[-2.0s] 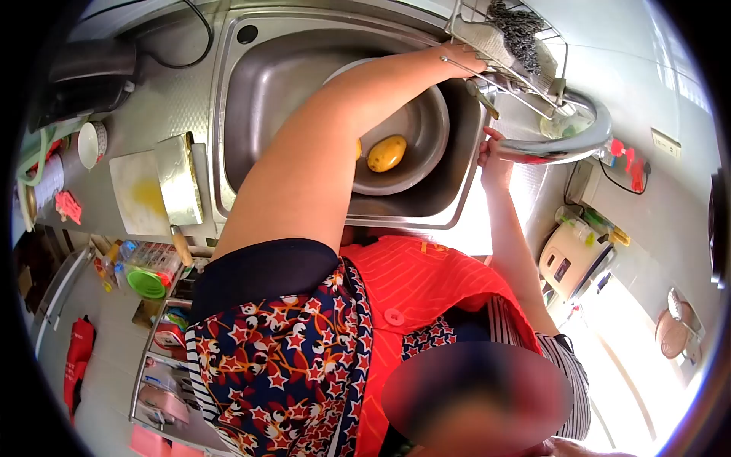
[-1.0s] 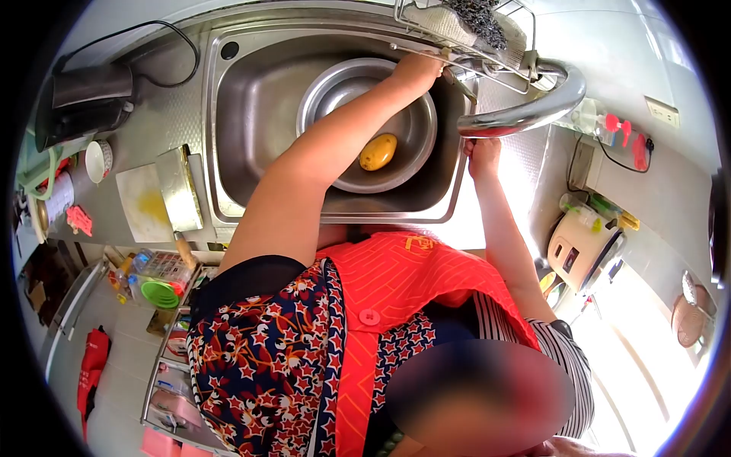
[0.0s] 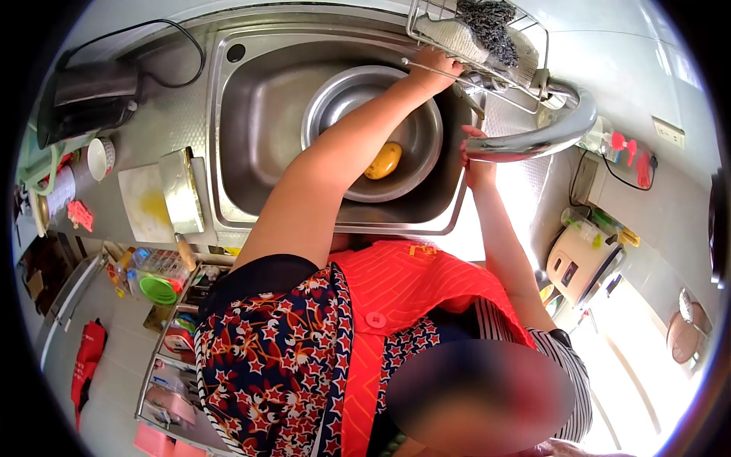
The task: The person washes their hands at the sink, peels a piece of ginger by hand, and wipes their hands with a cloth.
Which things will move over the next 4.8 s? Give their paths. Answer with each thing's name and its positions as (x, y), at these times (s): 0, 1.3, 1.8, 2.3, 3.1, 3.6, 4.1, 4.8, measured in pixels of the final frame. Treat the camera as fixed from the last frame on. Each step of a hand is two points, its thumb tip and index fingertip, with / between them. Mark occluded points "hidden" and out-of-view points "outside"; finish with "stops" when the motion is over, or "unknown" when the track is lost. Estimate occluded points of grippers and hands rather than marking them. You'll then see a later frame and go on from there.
small pale ginger scrap: hidden hidden (420, 68) (440, 81) (435, 115) (407, 96) (412, 39) (239, 30)
left hand: (460, 62)/(458, 56) (443, 78)/(443, 75) (426, 67)/(418, 68) (450, 82)/(443, 84) (434, 116)/(437, 111) (399, 107)/(396, 98) (357, 81)/(362, 73) (221, 99)/(229, 90)
right hand: (467, 140)/(465, 128) (481, 154)/(474, 142) (479, 152)/(473, 140) (478, 155)/(473, 144) (455, 139)/(451, 127) (410, 99)/(412, 93) (411, 37)/(416, 37) (238, 31)/(244, 27)

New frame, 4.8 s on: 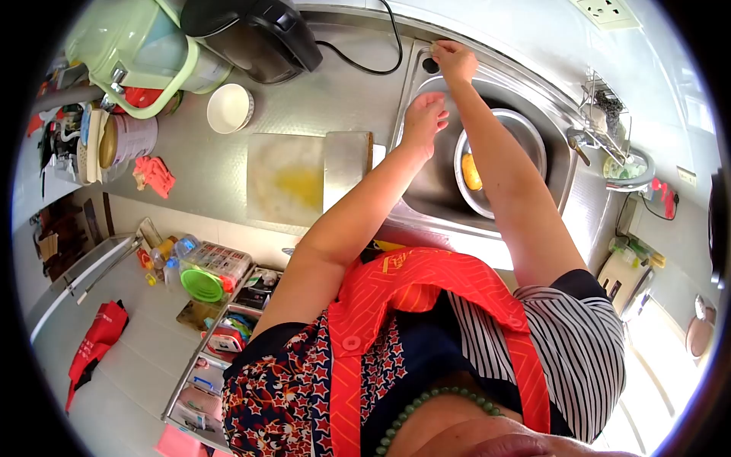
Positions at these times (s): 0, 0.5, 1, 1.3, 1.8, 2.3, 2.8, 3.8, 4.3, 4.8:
small pale ginger scrap: (434, 47) (436, 128) (385, 187) (248, 192) (204, 140) (148, 191) hidden hidden hidden hidden
tan clump of ginger peel: (139, 181) (139, 181) (139, 181) (139, 181) (139, 181) (139, 181) (146, 179) (125, 183) (108, 206) (96, 201)
left hand: (443, 101)/(444, 97) (414, 150)/(413, 140) (355, 225)/(353, 211) (261, 240)/(260, 225) (177, 238)/(181, 227) (154, 242)/(155, 233) (131, 225)/(133, 218) (96, 239)/(98, 232) (81, 245)/(81, 236) (65, 231)/(65, 227)
right hand: (435, 47)/(437, 46) (446, 126)/(442, 120) (395, 183)/(386, 173) (251, 187)/(249, 181) (201, 141)/(202, 136) (151, 201)/(149, 187) (138, 193)/(130, 184) (100, 211)/(98, 205) (79, 241)/(78, 235) (63, 228)/(64, 225)

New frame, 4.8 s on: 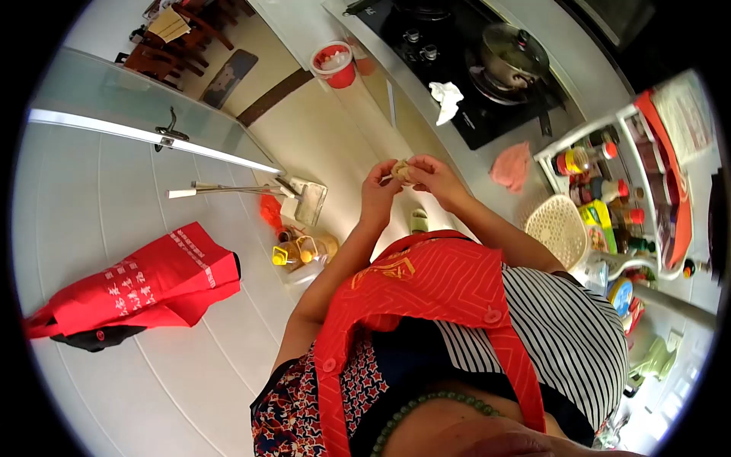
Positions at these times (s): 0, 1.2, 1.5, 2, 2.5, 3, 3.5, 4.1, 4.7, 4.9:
pink cloth: (564, 353) (564, 353) (564, 353) (564, 353) (564, 353) (564, 353) (560, 357) (576, 359) (560, 371) (557, 389)
tan clump of ginger peel: (402, 170) (323, 50) (323, 50) hidden hidden hidden hidden hidden hidden hidden
left hand: (401, 178)/(397, 164) (315, 68)/(321, 73) (350, 90)/(356, 95) (425, 191)/(433, 194) (480, 337)/(493, 330) (533, 341)/(543, 329) (547, 367)/(555, 365) (555, 383)/(569, 376) (560, 391)/(566, 389) (558, 402)/(564, 401)
right hand: (409, 172)/(407, 165) (327, 61)/(328, 65) (358, 89)/(356, 91) (436, 202)/(432, 197) (490, 332)/(490, 327) (532, 344)/(540, 340) (568, 357)/(574, 361) (578, 367)/(587, 366) (554, 394)/(568, 389) (556, 406)/(566, 404)

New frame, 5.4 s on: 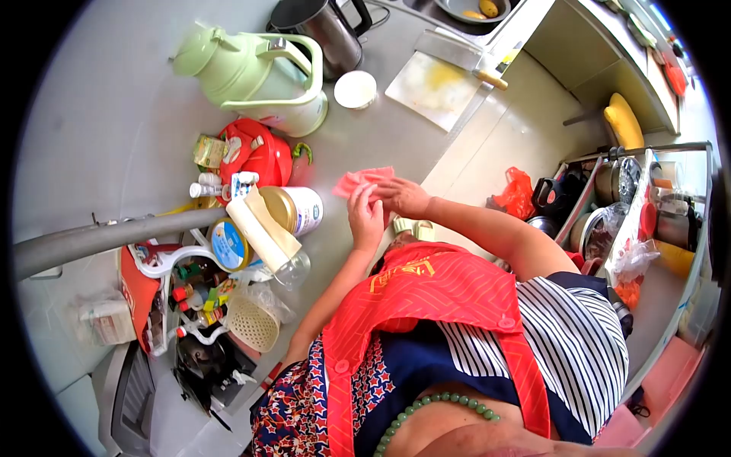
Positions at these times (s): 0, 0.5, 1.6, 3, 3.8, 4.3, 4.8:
left hand: (378, 202)/(374, 187) (373, 168)/(361, 153) (517, 53)/(514, 49) (427, 19)/(436, 20) (449, 4)/(451, 7) (444, 29)/(437, 25) (458, 9)/(446, 4)
right hand: (388, 206)/(373, 197) (376, 162)/(368, 153) (522, 47)/(517, 49) (461, 6)/(458, 7) (434, 5)/(434, 12) (451, 5)/(447, 9) (441, 5)/(437, 9)

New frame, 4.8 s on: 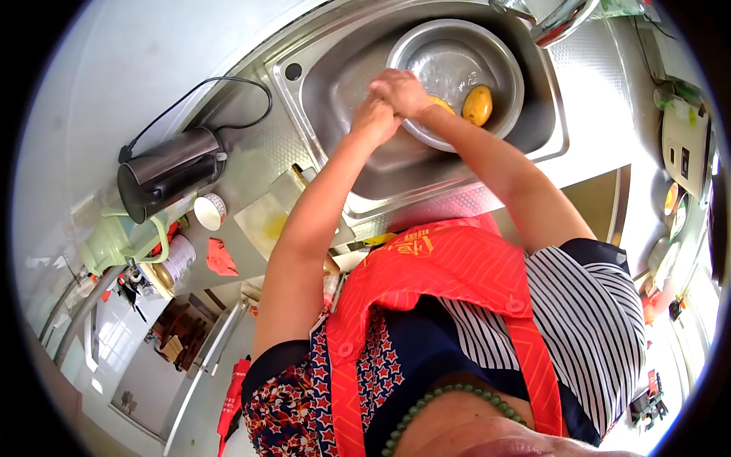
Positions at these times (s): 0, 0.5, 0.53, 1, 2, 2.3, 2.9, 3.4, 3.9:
left hand: (403, 107)/(397, 82) (352, 83)/(388, 82) (352, 82)/(391, 79) (374, 106)/(393, 102) (448, 200)/(447, 189) (440, 190)/(437, 186) (435, 189)/(430, 185) (435, 190)/(432, 182) (431, 185)/(430, 178)
right hand: (380, 87)/(378, 84) (415, 67)/(414, 77) (406, 69)/(410, 83) (331, 78)/(324, 78) (371, 76)/(366, 75) stops

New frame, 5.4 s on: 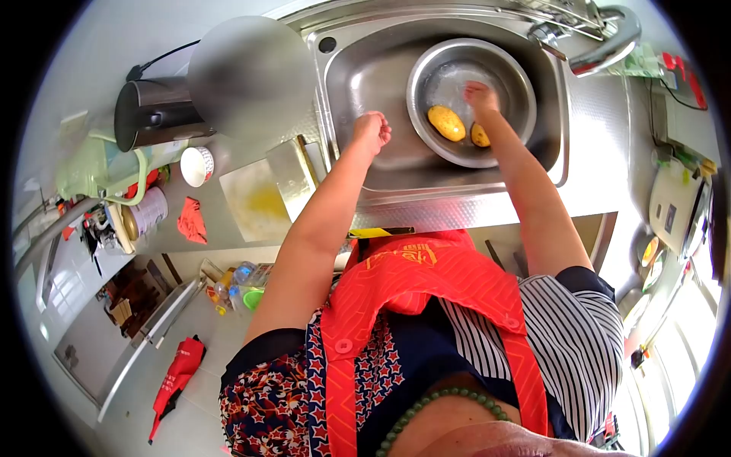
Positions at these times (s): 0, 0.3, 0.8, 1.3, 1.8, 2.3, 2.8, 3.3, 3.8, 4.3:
left hand: (380, 121)/(382, 116) (384, 118)/(385, 120) (395, 133)/(400, 130) (404, 161)/(402, 150) (406, 176)/(405, 166) (412, 182)/(410, 170) (442, 207)/(444, 200) (411, 200)/(420, 180) (385, 233)/(394, 221) (273, 228)/(270, 218)
right hand: (467, 89)/(463, 83) (445, 88)/(434, 89) (378, 150)/(374, 140) (399, 160)/(400, 152) (399, 177)/(400, 167) (421, 184)/(418, 173) (449, 201)/(438, 188) (422, 193)/(417, 182) (393, 203)/(390, 190) (337, 216)/(335, 205)

